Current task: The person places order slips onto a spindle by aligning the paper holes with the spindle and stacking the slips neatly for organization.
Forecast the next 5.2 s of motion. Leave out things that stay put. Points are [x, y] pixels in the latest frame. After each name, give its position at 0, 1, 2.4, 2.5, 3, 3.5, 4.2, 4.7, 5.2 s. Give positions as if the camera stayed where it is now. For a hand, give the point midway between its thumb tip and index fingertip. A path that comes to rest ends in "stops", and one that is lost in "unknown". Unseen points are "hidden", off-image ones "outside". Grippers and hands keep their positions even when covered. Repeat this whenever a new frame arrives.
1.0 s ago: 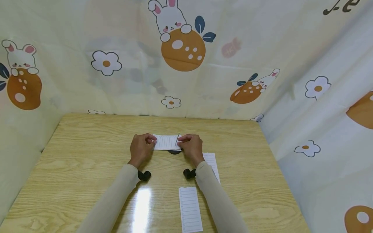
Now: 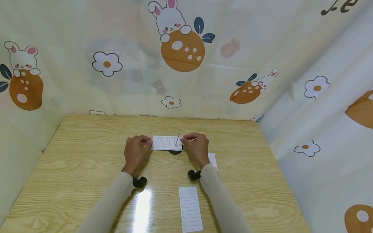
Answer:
white lined order slip: [191, 209] [191, 209] [191, 209] [191, 209] [189, 208] [185, 209] [185, 202] [180, 198] [175, 193]
left hand: [159, 140] [173, 162] [188, 204] [188, 204] [188, 204] [186, 203] [184, 200] [178, 195] [172, 186]
right hand: [188, 138] [192, 156] [193, 184] [193, 184] [193, 188] [193, 187] [196, 180] stops

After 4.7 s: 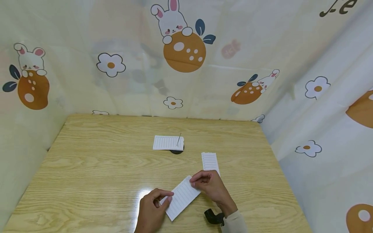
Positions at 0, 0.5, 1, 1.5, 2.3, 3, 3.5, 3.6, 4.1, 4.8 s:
white lined order slip: [181, 197] [176, 192] [175, 180] [172, 170] [171, 151] [172, 133] [173, 128] [173, 128] [172, 128] [172, 131]
left hand: [179, 194] [174, 185] [169, 180] [166, 168] [165, 151] [167, 132] [168, 127] stops
right hand: [197, 180] [195, 180] [195, 173] [193, 165] [192, 148] [193, 131] [192, 126] [192, 126] [191, 128] [192, 130]

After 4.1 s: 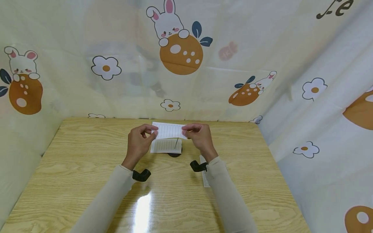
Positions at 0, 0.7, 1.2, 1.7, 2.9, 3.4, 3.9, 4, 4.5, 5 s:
white lined order slip: [170, 131] [170, 134] [170, 137] [168, 141] [167, 145] stops
left hand: [165, 130] [166, 132] [165, 134] [164, 138] [164, 144] [164, 144] [163, 143] [162, 142] [163, 143] [180, 153]
right hand: [189, 130] [190, 133] [189, 136] [187, 139] [184, 144] [184, 145] [189, 143] [190, 143] [199, 141] [210, 144]

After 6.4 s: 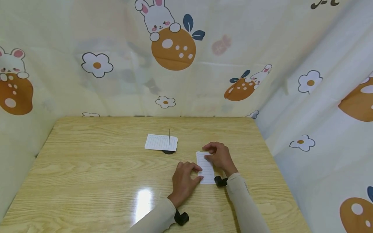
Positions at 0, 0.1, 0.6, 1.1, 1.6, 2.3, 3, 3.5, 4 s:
white lined order slip: [206, 168] [206, 168] [205, 169] [203, 171] [201, 172] [202, 171] [194, 160] [181, 152] [171, 151]
left hand: [208, 172] [208, 173] [207, 174] [207, 174] [206, 174] [206, 172] [197, 159] [190, 152] [181, 147]
right hand: [210, 151] [210, 152] [212, 153] [215, 152] [213, 155] [215, 152] [214, 145] [210, 141] [205, 141]

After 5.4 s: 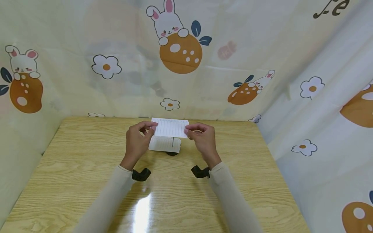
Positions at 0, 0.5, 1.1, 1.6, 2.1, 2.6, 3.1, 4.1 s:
white lined order slip: [170, 127] [167, 124] [167, 127] [166, 130] [166, 133] [166, 137] [166, 142] [166, 145]
left hand: [163, 126] [161, 122] [160, 124] [160, 127] [161, 130] [161, 134] [161, 138] [161, 142]
right hand: [192, 129] [188, 125] [186, 128] [186, 132] [185, 135] [184, 139] [184, 143] [184, 145]

